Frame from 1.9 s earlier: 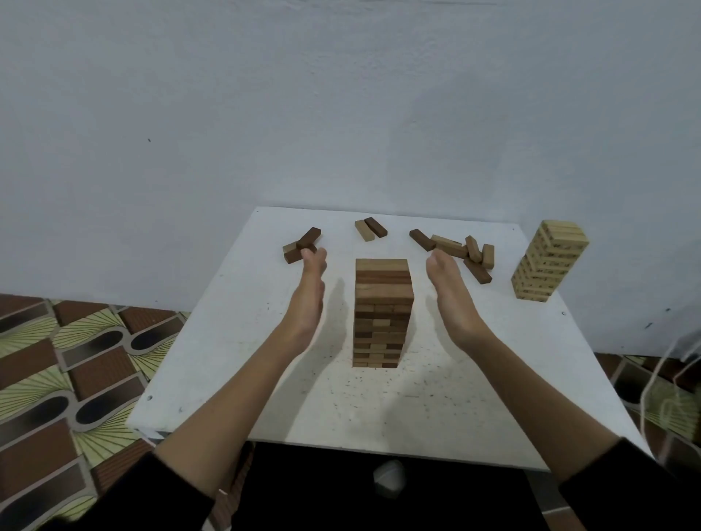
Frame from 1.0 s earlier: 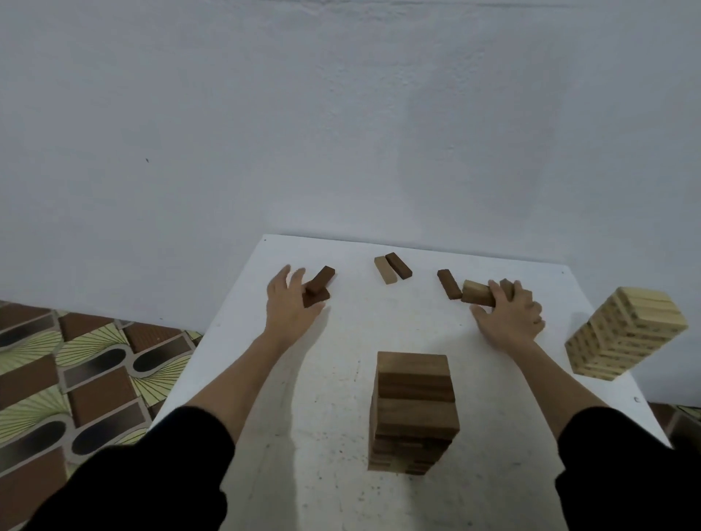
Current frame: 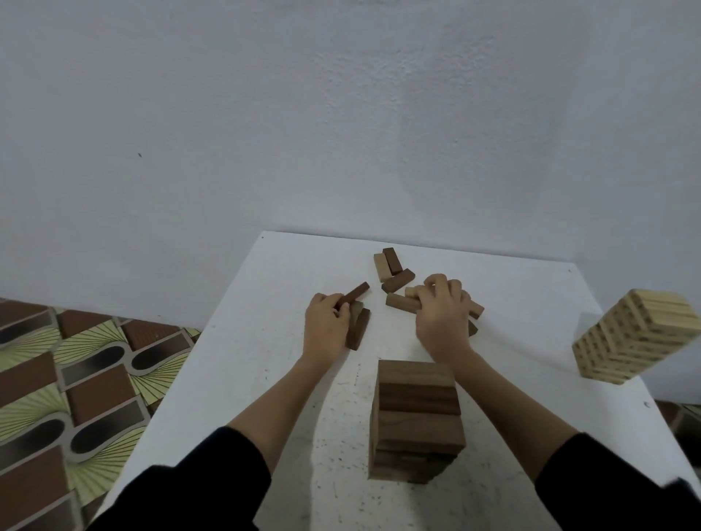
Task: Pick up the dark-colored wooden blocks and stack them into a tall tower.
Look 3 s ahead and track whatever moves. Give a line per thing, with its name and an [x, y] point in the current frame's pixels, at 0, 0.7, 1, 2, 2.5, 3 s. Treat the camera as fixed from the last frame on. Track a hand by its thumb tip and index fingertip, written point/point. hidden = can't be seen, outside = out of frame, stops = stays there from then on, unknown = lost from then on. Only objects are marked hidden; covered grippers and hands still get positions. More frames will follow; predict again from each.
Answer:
three wooden blocks (dark, light, dark): [355, 315] [364, 323] [372, 332] [382, 286] [420, 326] [425, 389]
three light-brown wooden blocks: [407, 301] [422, 299] [422, 299] hidden hidden hidden
left hand: [342, 298]/[341, 291] [364, 329]/[361, 316] [380, 354]/[363, 298] [383, 314]/[368, 247] [412, 360]/[400, 247] [418, 427]/[409, 304]
right hand: [430, 311]/[422, 300] [393, 332]/[382, 326] [372, 350]/[380, 300] [387, 316]/[385, 253] [419, 363]/[422, 263] [424, 429]/[430, 321]

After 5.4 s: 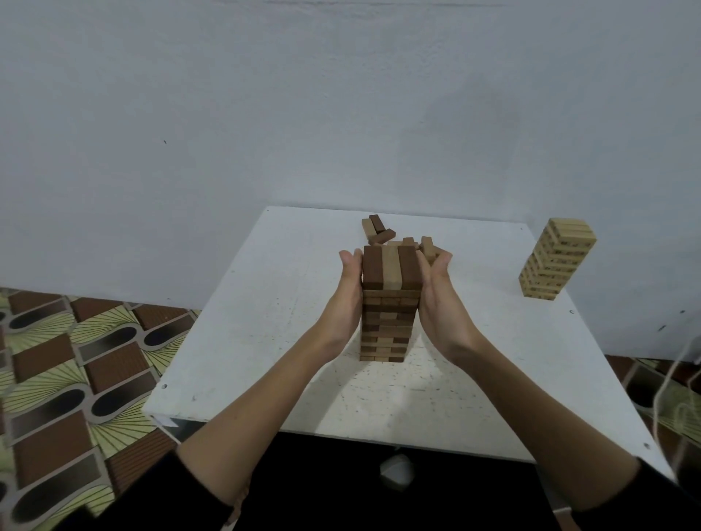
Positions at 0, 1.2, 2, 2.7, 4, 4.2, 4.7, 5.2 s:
three light-brown wooden blocks: hidden hidden hidden hidden [399, 241] [399, 244] [385, 255] [376, 259]
left hand: [349, 247]/[388, 248] [386, 292]/[361, 222] [384, 305]/[358, 229] [390, 301]/[358, 227] [381, 274]/[380, 264] [376, 272]/[370, 266] [386, 272]/[375, 245] [363, 252]/[369, 251]
right hand: [437, 251]/[395, 243] [389, 291]/[404, 223] [390, 301]/[407, 230] [387, 305]/[407, 228] [402, 255]/[390, 254] [407, 258]/[403, 266] [411, 255]/[407, 238] [371, 263]/[386, 260]

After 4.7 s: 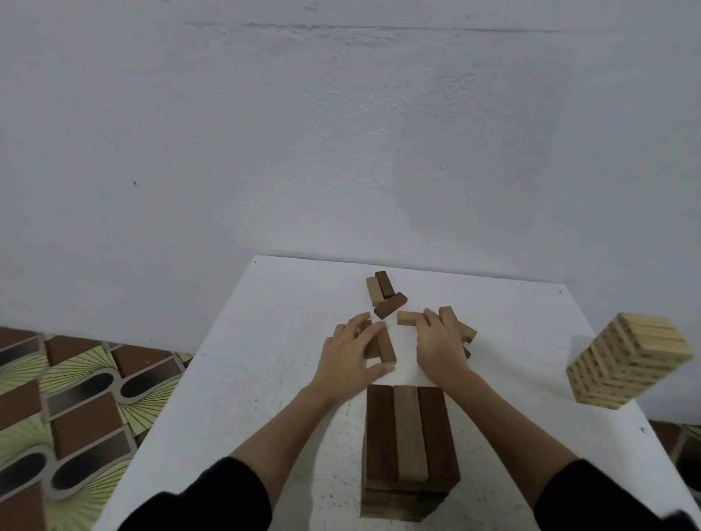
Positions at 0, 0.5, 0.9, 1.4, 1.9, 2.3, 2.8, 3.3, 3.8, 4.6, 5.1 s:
three light-brown wooden blocks: [394, 333] [383, 340] [376, 350] [377, 352] [378, 353] [378, 353] [378, 354] [395, 310] [414, 405] [414, 421] [414, 423]
left hand: [395, 362]/[382, 320] [367, 332]/[374, 327] [362, 364]/[352, 317] [375, 372]/[357, 318] [376, 372]/[357, 320] [376, 374]/[356, 318] [372, 376]/[356, 320] [383, 334]/[358, 250] [398, 456]/[374, 316] [416, 479]/[378, 327] [408, 459]/[382, 338]
right hand: [427, 333]/[421, 308] [377, 349]/[396, 340] [375, 369]/[386, 314] [382, 377]/[400, 322] [382, 376]/[399, 325] [382, 378]/[395, 318] [381, 380]/[391, 322] [408, 337]/[419, 257] [435, 467]/[433, 337] [421, 503]/[428, 344] [413, 486]/[423, 353]

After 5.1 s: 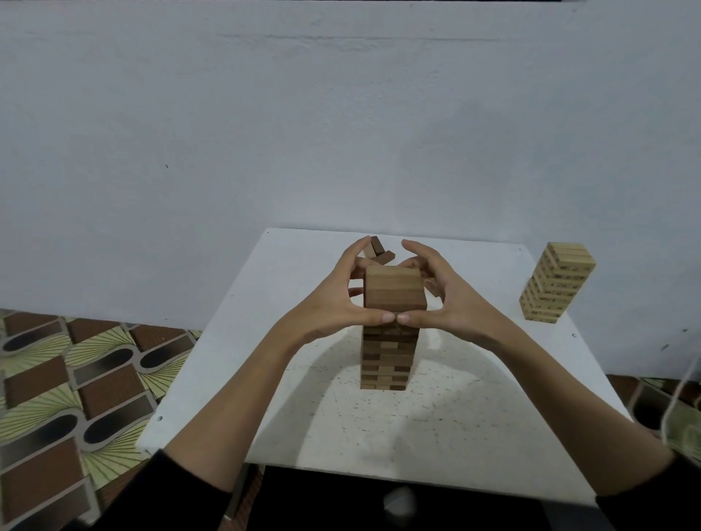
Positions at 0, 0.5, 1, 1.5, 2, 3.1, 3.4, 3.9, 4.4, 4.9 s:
left hand: [391, 315]/[373, 240] [359, 258]/[376, 254] [347, 265]/[389, 267] [356, 273]/[396, 268] [387, 319]/[360, 250] [383, 325]/[353, 249] [383, 318]/[354, 244] [385, 315]/[355, 244] [335, 263]/[341, 259] [362, 299]/[368, 292]
right hand: [393, 318]/[399, 244] [424, 264]/[415, 246] [431, 266]/[407, 261] [430, 269]/[389, 277] [391, 317]/[407, 247] [393, 323]/[405, 249] [392, 321]/[406, 243] [393, 318]/[404, 244] [449, 263]/[448, 256] [414, 294]/[410, 269]

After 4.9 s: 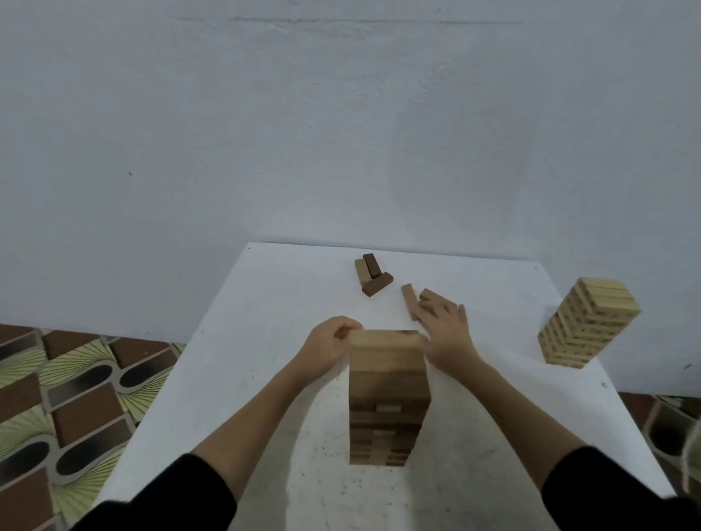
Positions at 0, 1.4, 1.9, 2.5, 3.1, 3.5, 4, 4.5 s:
three medium-brown wooden blocks: [428, 303] [385, 328] [385, 328] [385, 329] [385, 257] [392, 320] [392, 357] [392, 354]
left hand: [353, 339]/[361, 330] [386, 343]/[378, 302] [394, 344]/[382, 296] [395, 343]/[377, 295] [380, 284]/[370, 199] [390, 354]/[373, 236] [390, 392]/[375, 278] [386, 392]/[366, 280]
right hand: [415, 330]/[411, 298] [378, 355]/[387, 300] [385, 348]/[391, 300] [383, 342]/[386, 296] [384, 286]/[386, 213] [392, 359]/[391, 261] [395, 397]/[396, 290] [401, 395]/[401, 295]

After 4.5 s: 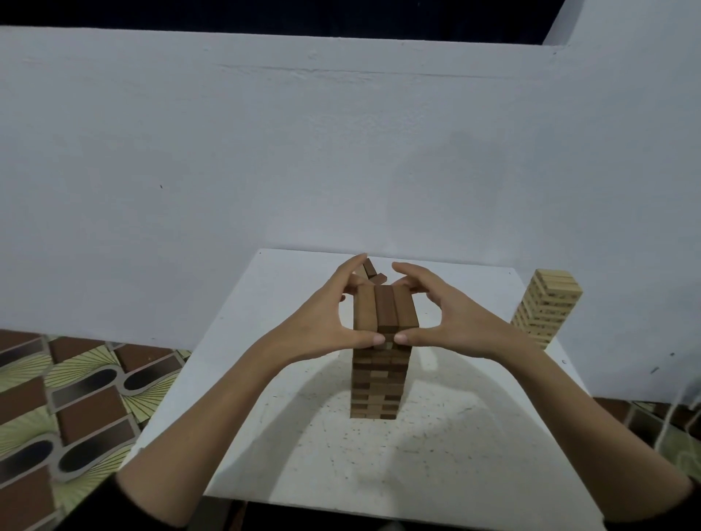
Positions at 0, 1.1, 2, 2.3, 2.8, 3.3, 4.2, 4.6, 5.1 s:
three wooden blocks (light, dark, dark): [371, 272] [371, 272] [371, 272] [371, 272] [371, 272] [372, 271] [374, 292] stops
left hand: [381, 335]/[367, 255] [329, 270]/[359, 272] [340, 279]/[369, 283] [303, 278]/[318, 273] [341, 294]/[341, 280] [362, 284]/[367, 264] [373, 306]/[372, 284] [373, 287]/[363, 271] [356, 295]/[359, 278]
right hand: [392, 335]/[393, 265] [424, 277]/[390, 268] [430, 281]/[383, 278] [438, 273]/[425, 268] [382, 290]/[382, 279] [373, 288]/[383, 271] [380, 305]/[378, 286] [374, 300]/[396, 276] [364, 304]/[386, 272]

